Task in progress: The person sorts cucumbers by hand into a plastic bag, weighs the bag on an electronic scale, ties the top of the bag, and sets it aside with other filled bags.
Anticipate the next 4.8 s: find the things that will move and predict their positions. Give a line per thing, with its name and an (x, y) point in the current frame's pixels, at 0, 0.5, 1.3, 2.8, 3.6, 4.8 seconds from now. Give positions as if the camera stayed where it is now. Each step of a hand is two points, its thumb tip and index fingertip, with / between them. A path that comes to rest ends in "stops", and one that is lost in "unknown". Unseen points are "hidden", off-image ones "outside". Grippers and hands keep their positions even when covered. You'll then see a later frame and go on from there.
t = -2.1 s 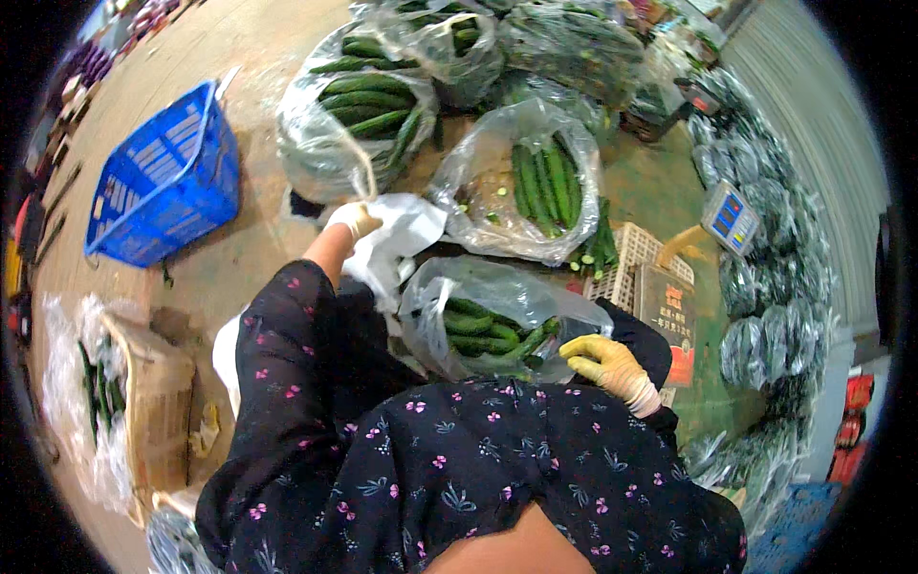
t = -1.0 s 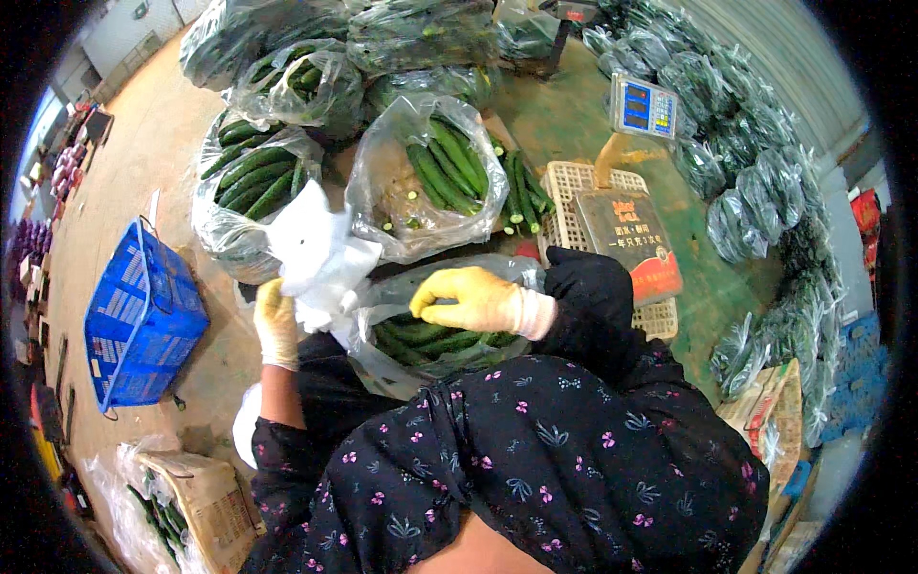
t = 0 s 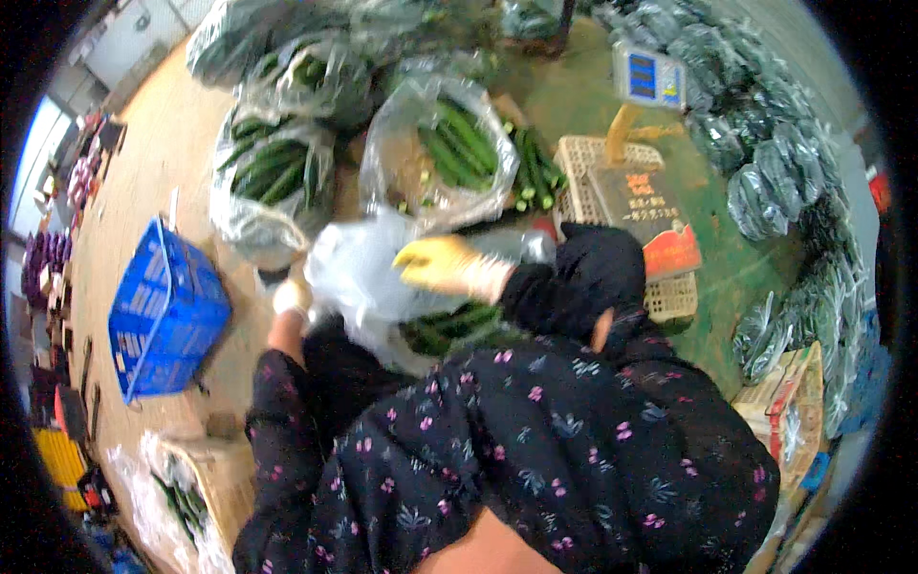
clear bag packed with cucumbers: (452, 313) (464, 298) (458, 280) (448, 289) (447, 297) (433, 255)
green cucumber: hidden hidden hidden (454, 175) (479, 305) (457, 274)
left hand: (310, 288)/(306, 286) (296, 276)/(285, 269) (391, 282)/(407, 272) (358, 258)/(382, 238) (321, 283)/(369, 266) (344, 268)/(379, 254)
right hand: (412, 275)/(405, 262) (501, 241)/(490, 233) (444, 207)/(446, 202) (473, 153)/(443, 174) (545, 280)/(530, 275) (473, 175)/(482, 182)

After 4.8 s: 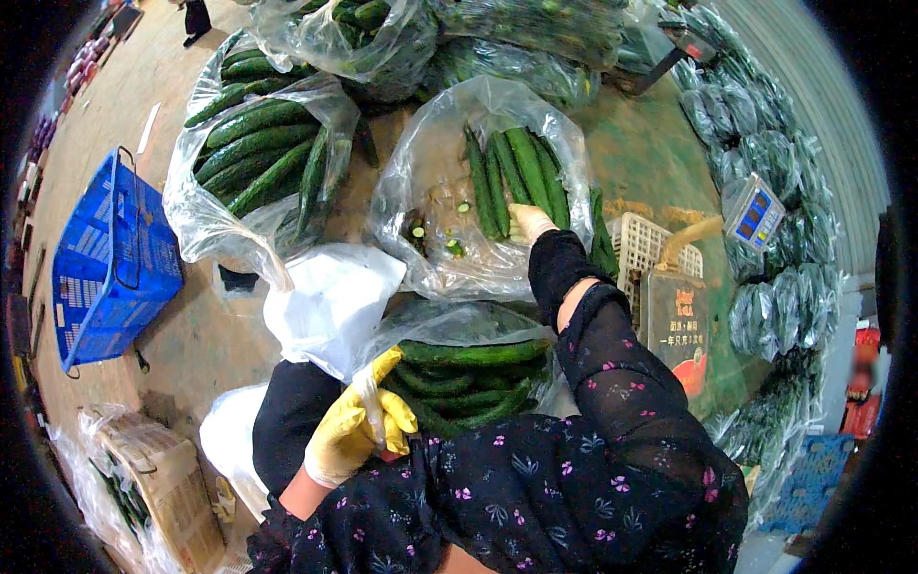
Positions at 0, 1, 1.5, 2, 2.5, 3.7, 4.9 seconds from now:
clear bag packed with cucumbers: (466, 367) (466, 408) (461, 433) (454, 432) (475, 402) (466, 402) (471, 415)
slender dark cucumber: (496, 191) (505, 231) (490, 304) (458, 365) hidden hidden hidden
green cucumber: hidden hidden hidden hidden hidden (533, 193) (480, 391)
left hand: (359, 414)/(398, 356) (351, 383)/(391, 340) (335, 393)/(384, 350) (354, 399)/(401, 356) (381, 407)/(415, 355) (369, 412)/(405, 353) (345, 405)/(389, 352)
right hand: (509, 211)/(514, 219) (525, 265)/(489, 261) (493, 401)/(467, 380) (509, 373)/(503, 358) (547, 220)/(554, 200) (539, 211)/(527, 205) (503, 332)/(489, 317)

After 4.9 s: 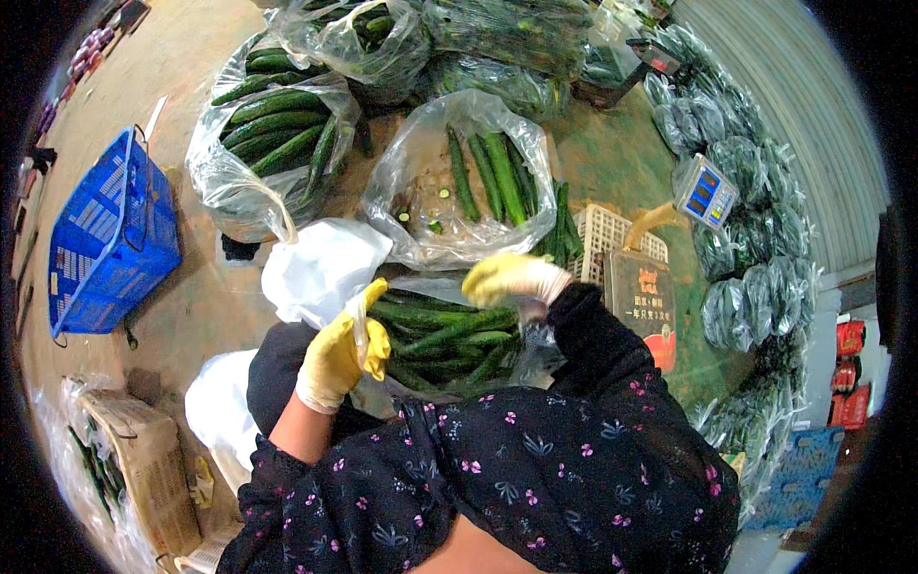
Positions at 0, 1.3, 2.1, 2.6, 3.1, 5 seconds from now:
clear bag packed with cucumbers: (450, 340) (453, 334) (430, 365) (425, 371) (432, 373) (444, 351)
wide clear bag with few cucumbers and scraps: (459, 181) (459, 181) (459, 181) (459, 181) (459, 181) (446, 193)
thick bright green cucumber: (503, 178) (503, 112) (418, 304) (407, 319) (412, 312) hidden
left hand: (342, 318)/(381, 288) (355, 305)/(389, 278) (375, 280)/(384, 264) (350, 287)/(366, 265) (370, 292)/(387, 272) (400, 316)/(427, 299)
right hand: (478, 291)/(467, 282) (514, 194)/(501, 161) (491, 367)/(484, 312) (493, 385)/(493, 344) (500, 371)/(506, 332) (470, 231)/(467, 230)

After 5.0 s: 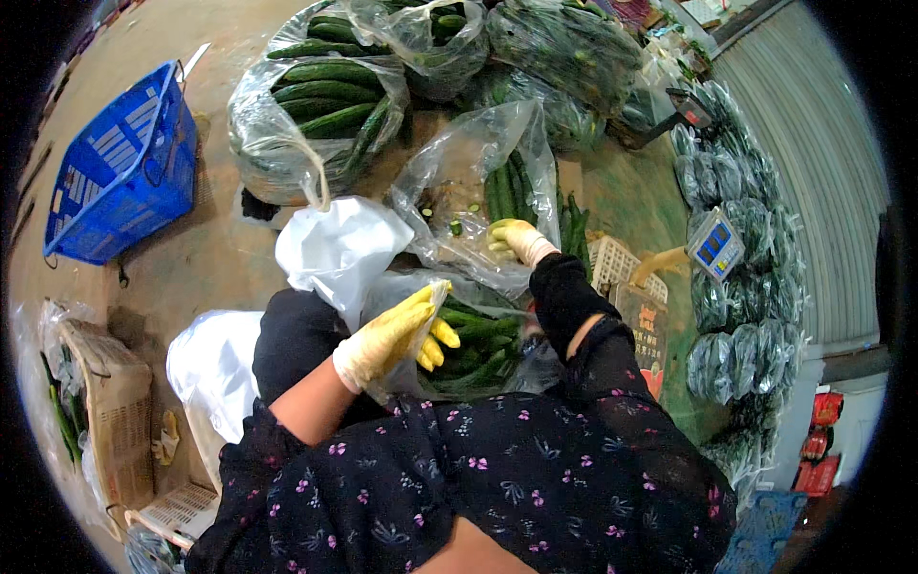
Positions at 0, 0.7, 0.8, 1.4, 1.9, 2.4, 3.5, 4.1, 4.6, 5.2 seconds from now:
clear bag packed with cucumbers: (462, 342) (475, 306) (483, 312) (458, 328) (466, 329) (476, 301) (458, 340) (454, 337) (472, 319) (467, 294)
wide clear bag with few cucumbers and scraps: (478, 197) (497, 194) (497, 194) (497, 194) (497, 194) (497, 194) (497, 194) (497, 194) (497, 194) (485, 204)
curved dark cucumber: hidden (535, 197) (545, 202) (556, 248) (464, 345) (464, 345) hidden hidden hidden hidden
straight green cucumber: hidden hidden hidden (515, 202) (515, 202) (510, 195) (478, 238) (447, 311) (450, 303) (450, 303)
left hand: (429, 299)/(452, 289) (425, 289)/(431, 274) (426, 290)/(434, 273) (362, 273)/(411, 260) (366, 280)/(409, 264) (393, 282)/(419, 263) (387, 260)/(412, 246) (381, 261)/(405, 251) (388, 278)/(415, 266) (397, 282)/(418, 271)
right hand: (493, 237)/(489, 236) (518, 232)/(539, 225) (526, 219)/(540, 219) (507, 320)/(491, 293) (488, 321)/(479, 315) (524, 232)/(522, 219) (478, 312)/(468, 280) (483, 351)/(473, 321) (534, 235)/(545, 221) (535, 226)/(547, 222)

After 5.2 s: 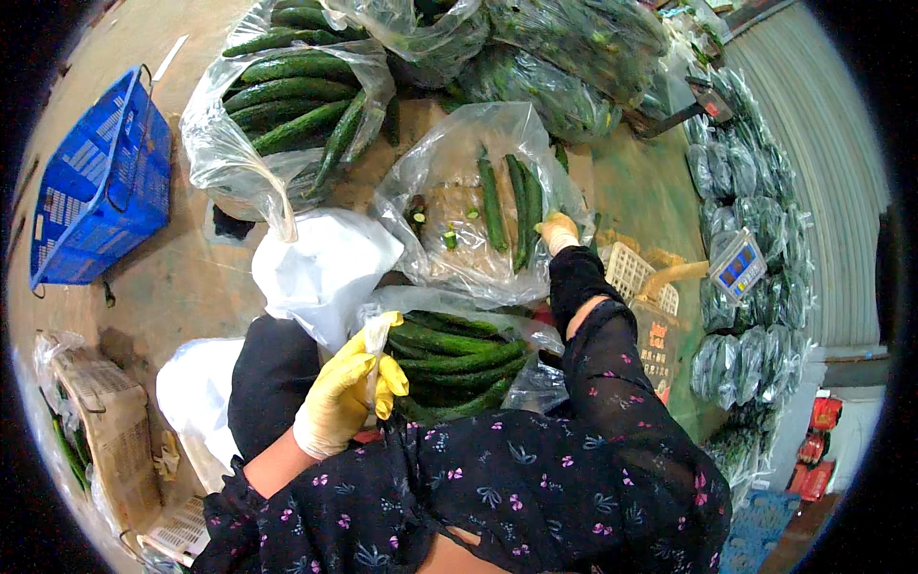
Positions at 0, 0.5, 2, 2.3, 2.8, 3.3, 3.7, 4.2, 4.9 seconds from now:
clear bag packed with cucumbers: (453, 359) (460, 366) (446, 396) (454, 399) (468, 380) (462, 357) (463, 355) (471, 393) (466, 363)
bumpy dark cucumber: hidden (500, 205) (492, 280) (419, 351) (718, 354) (589, 501) (563, 465) hidden hidden
left hand: (367, 358)/(396, 323) (364, 359)/(395, 322) (362, 325)/(391, 297) (376, 321)/(398, 310) (353, 299)/(382, 282) (332, 291)/(371, 283) (317, 298)/(354, 290) (367, 333)/(407, 321) (391, 349)/(418, 324)
right hand: (535, 226)/(549, 221) (569, 218)/(575, 213) (490, 372)/(460, 339) (470, 402)/(453, 363) (710, 397)/(685, 390) (586, 494)/(576, 497) (536, 465)/(535, 465) (660, 426)/(660, 419) (531, 260)/(530, 257)

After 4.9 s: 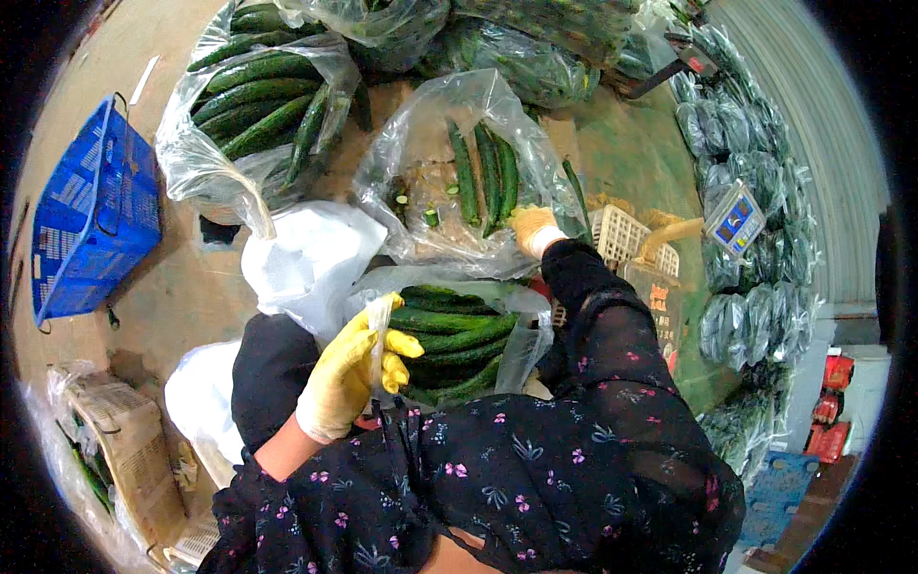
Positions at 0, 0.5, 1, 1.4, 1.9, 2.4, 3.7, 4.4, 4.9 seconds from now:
clear bag packed with cucumbers: (448, 340) (447, 329) (440, 317) (432, 313) (440, 336) (442, 356) (442, 365) (443, 364) (452, 359)
long curved cucumber: (489, 178) (489, 178) (489, 181) (491, 189) (518, 167) (500, 209) (473, 233) (491, 261) (525, 290)
left hand: (366, 332)/(398, 304) (369, 339)/(398, 306) (358, 338)/(388, 307) (364, 341)/(390, 308) (360, 333)/(387, 301) (356, 324)/(385, 296) (365, 314)/(387, 286) (368, 304)/(393, 285) (395, 290)/(420, 284)
right hand: (521, 230)/(520, 227) (540, 232)/(538, 226) (485, 175)/(498, 170) (484, 177)/(498, 173) (503, 156)/(498, 156) (503, 205)/(493, 195) (464, 244)/(466, 227) (478, 261)/(484, 249) (549, 281)/(537, 257)

